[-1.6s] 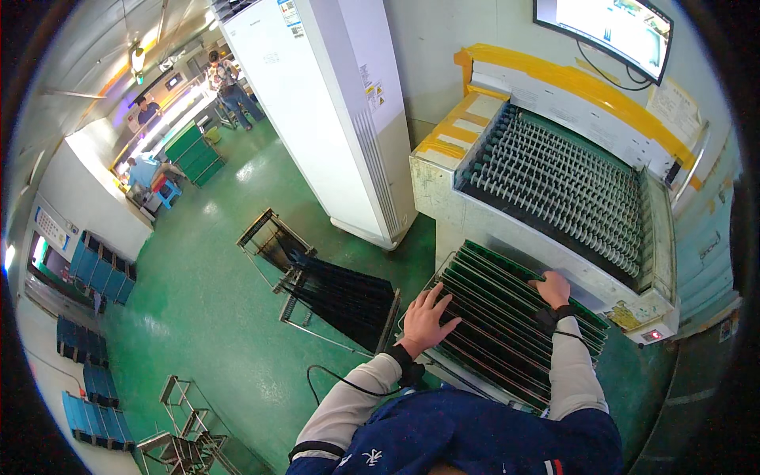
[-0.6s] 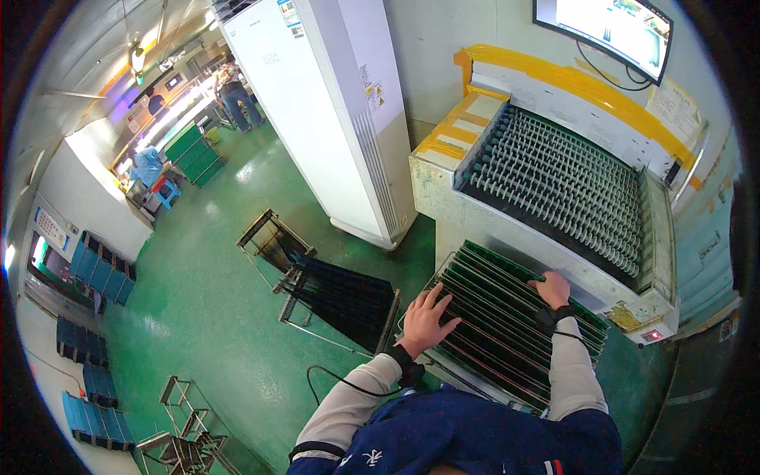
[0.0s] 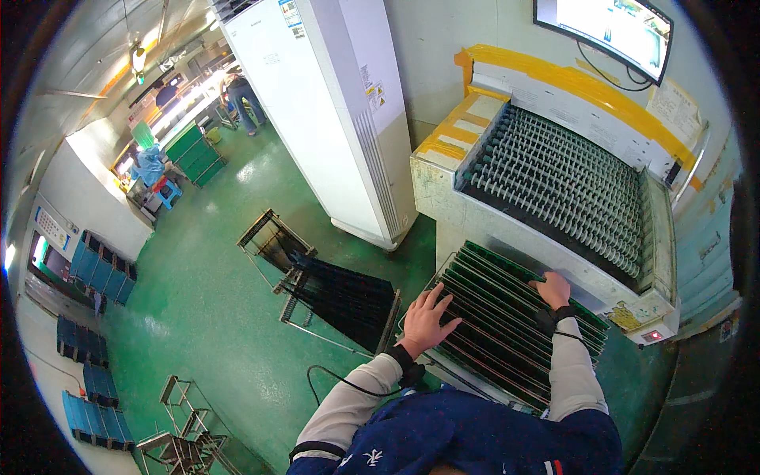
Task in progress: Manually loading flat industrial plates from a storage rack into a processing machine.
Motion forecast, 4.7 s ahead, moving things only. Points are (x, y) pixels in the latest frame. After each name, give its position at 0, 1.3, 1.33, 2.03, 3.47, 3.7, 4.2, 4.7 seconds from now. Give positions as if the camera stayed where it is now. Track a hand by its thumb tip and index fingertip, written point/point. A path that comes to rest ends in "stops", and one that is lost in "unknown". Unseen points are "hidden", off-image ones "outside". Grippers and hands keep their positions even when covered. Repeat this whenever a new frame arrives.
green circuit board panel: (531, 275) (544, 263) (552, 258) (587, 170) (583, 167) (578, 158) stops
right hand: (531, 284)/(545, 283) (559, 267)/(568, 261) (566, 263)/(574, 257) (624, 222)/(625, 213) (581, 200)/(584, 197) (573, 208)/(582, 197) (572, 206)/(579, 194) (539, 247)/(534, 247)

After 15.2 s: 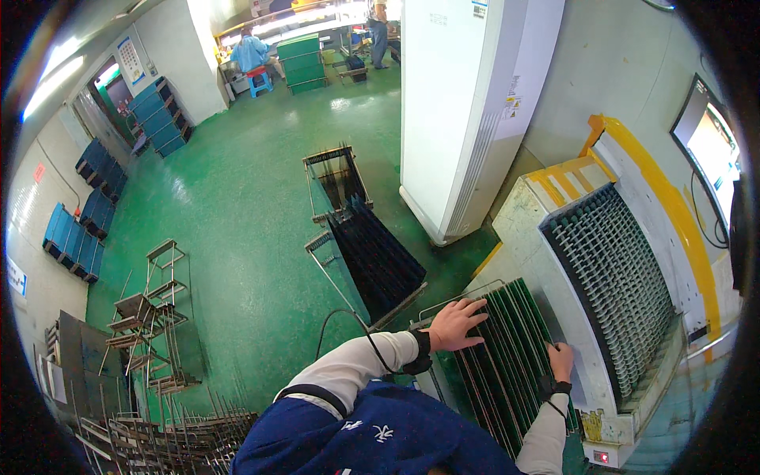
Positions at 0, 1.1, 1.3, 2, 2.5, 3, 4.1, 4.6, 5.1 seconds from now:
green circuit board panel: (545, 334) (545, 334) (545, 334) (545, 334) (545, 334) (545, 334) (545, 334) (543, 336) (574, 326)
right hand: (548, 344)/(553, 351) (548, 345)/(553, 350) (548, 344)/(553, 350) (547, 344)/(553, 350) (548, 344)/(554, 350) (548, 344)/(553, 350) (547, 344)/(553, 351) (545, 347)/(551, 352) (593, 339)/(601, 343)

